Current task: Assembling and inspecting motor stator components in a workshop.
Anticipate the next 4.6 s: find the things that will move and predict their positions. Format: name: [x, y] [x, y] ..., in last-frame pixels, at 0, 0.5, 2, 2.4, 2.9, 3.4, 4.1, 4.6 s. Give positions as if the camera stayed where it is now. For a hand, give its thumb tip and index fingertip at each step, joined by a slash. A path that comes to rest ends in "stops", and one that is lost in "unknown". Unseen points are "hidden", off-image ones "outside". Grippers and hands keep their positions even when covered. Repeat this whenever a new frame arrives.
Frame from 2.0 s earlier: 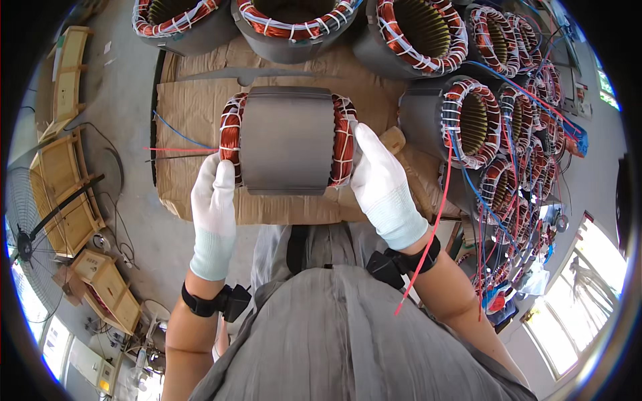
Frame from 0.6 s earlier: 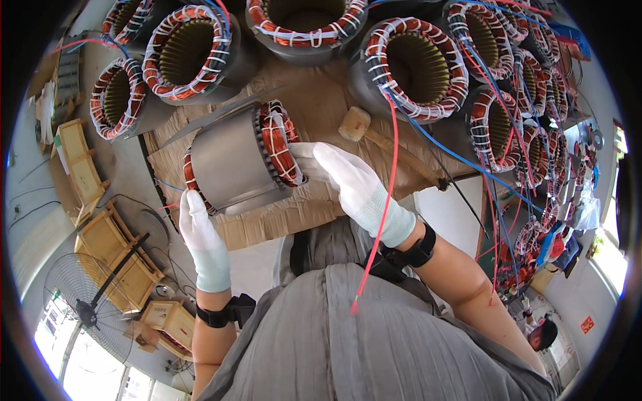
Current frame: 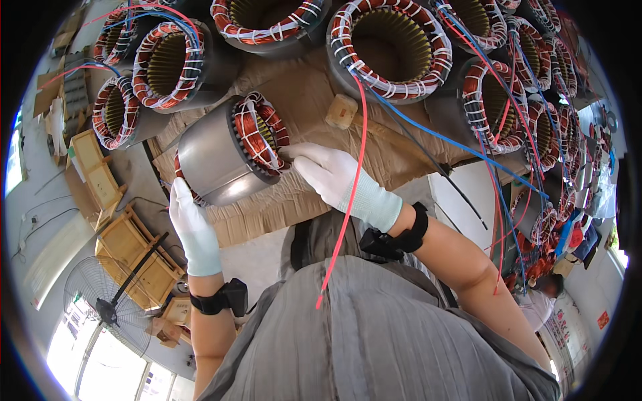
copper-wound motor stator with lead wires: [231, 150] [229, 161] [249, 198] [246, 201] [235, 216] [268, 262] [281, 253] [249, 265]
left hand: [174, 179]/[193, 164] [175, 179]/[199, 162] [265, 256]/[259, 231] [297, 233]/[274, 219] [280, 161]/[270, 160] [179, 241]/[174, 225] [140, 210]/[145, 202] [139, 197]/[129, 171]
right hand: [299, 160]/[285, 151] [276, 172]/[268, 144] [303, 166]/[296, 136] [275, 150]/[266, 146] [290, 162]/[255, 136] [329, 167]/[299, 156] [338, 185]/[316, 182] [321, 174]/[300, 163]

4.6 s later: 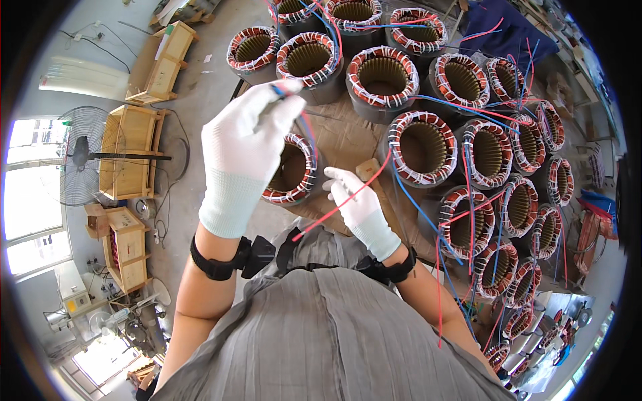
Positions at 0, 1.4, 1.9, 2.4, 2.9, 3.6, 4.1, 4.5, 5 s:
copper-wound motor stator with lead wires: [291, 170] [261, 152] [258, 164] [272, 146] [269, 156] [283, 143] [272, 168] [303, 166] [278, 140]
left hand: [290, 101]/[289, 89] [232, 158]/[233, 161] [233, 158]/[240, 157] [234, 161]/[242, 152] [233, 166]/[242, 162] [244, 160]/[247, 147] [237, 174]/[242, 171] [223, 189]/[225, 186] [242, 157]/[246, 146]
right hand: [335, 188]/[328, 175] [309, 169]/[313, 166] [285, 165]/[296, 159] [295, 152]/[313, 133] [297, 146]/[305, 148] [308, 164]/[324, 146] [302, 159]/[319, 163] [314, 140]/[329, 138] [303, 173]/[315, 142]

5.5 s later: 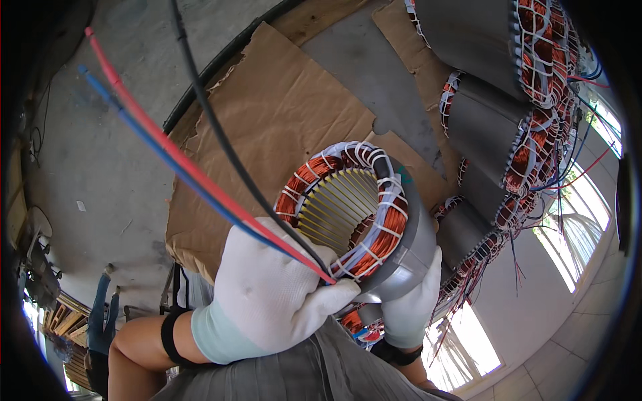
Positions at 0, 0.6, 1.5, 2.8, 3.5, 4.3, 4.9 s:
copper-wound motor stator with lead wires: [355, 221] [392, 192] [354, 179] [349, 234] [417, 265] [356, 118] [320, 157]
left hand: [350, 290]/[328, 261] [349, 253]/[348, 207] [396, 90]/[361, 61] [284, 196]/[299, 181] [443, 230]/[349, 256] [392, 158]/[331, 151] [350, 200]/[316, 184]
right hand: [390, 261]/[421, 231] [401, 255]/[421, 241] [346, 277]/[371, 244] [391, 266]/[370, 241] [451, 274]/[424, 244] [315, 175]/[313, 147] [371, 257]/[376, 241]

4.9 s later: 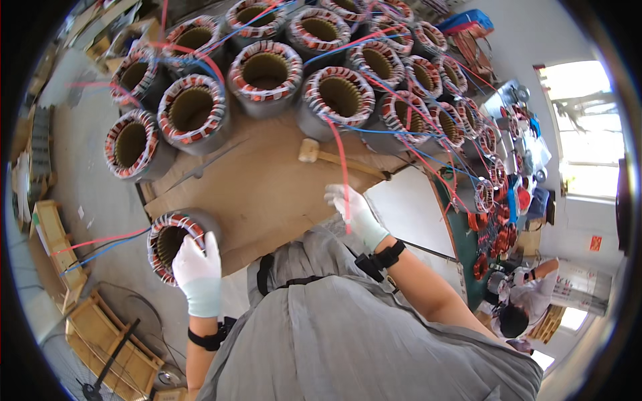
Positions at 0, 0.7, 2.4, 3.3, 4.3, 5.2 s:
copper-wound motor stator with lead wires: [336, 101] [336, 101] [336, 101] [336, 101] [343, 112] [341, 111]
wooden-handled mallet: [337, 160] [406, 204] hidden hidden hidden hidden
left hand: [209, 234]/[199, 245] [291, 206]/[282, 190] [299, 179]/[296, 169] [311, 164]/[308, 151] [356, 150]/[352, 142] [363, 148]/[363, 140]
right hand: [336, 201]/[329, 190] [416, 223]/[414, 217] [519, 125]/[515, 121] [360, 74]/[348, 66] [389, 159]/[386, 157] [412, 176]/[403, 153]

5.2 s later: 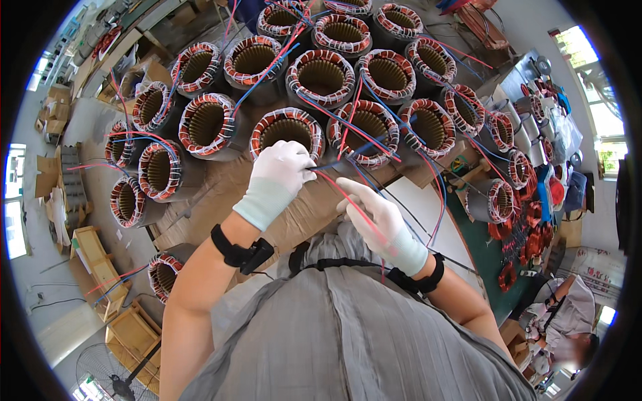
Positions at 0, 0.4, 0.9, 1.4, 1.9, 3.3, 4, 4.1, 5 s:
copper-wound motor stator with lead wires: [287, 140] [294, 143] [297, 149] [298, 152] [288, 146] [281, 138] [291, 143] [295, 146] [296, 149]
left hand: [311, 178]/[309, 170] [303, 153]/[301, 148] [285, 134]/[284, 130] [294, 123]/[287, 124] [257, 112]/[254, 109] [289, 176]/[294, 152] [303, 164]/[304, 157] [298, 160]/[299, 152] [303, 127]/[301, 123]
right hand: [353, 209]/[343, 182] [353, 211]/[340, 193] [360, 227]/[344, 220] [331, 195]/[317, 162] [315, 169]/[308, 161] [311, 164]/[313, 159] [336, 203]/[326, 190] [334, 205]/[325, 193] [299, 170]/[295, 157]

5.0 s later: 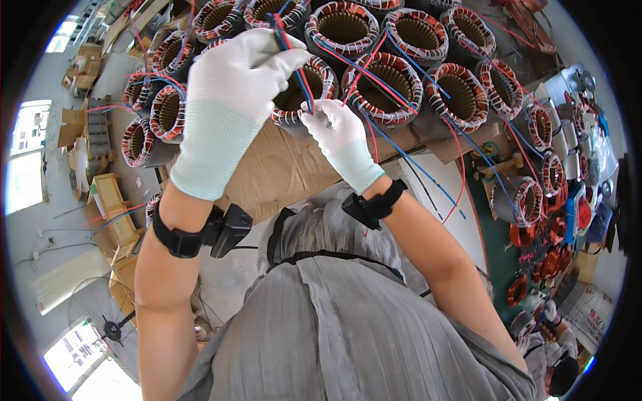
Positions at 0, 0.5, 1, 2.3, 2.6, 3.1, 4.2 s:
left hand: [296, 54]/[297, 53] [298, 124]/[301, 100] [298, 121]/[304, 103] [300, 79]/[299, 78] [296, 49]/[294, 55] [298, 49]/[296, 49] [290, 107]/[291, 87]
right hand: [305, 116]/[304, 102] [312, 116]/[315, 111] [318, 108]/[318, 106] [326, 178]/[316, 170] [324, 180]/[314, 172] [325, 182]/[314, 173] [311, 112]/[313, 109]

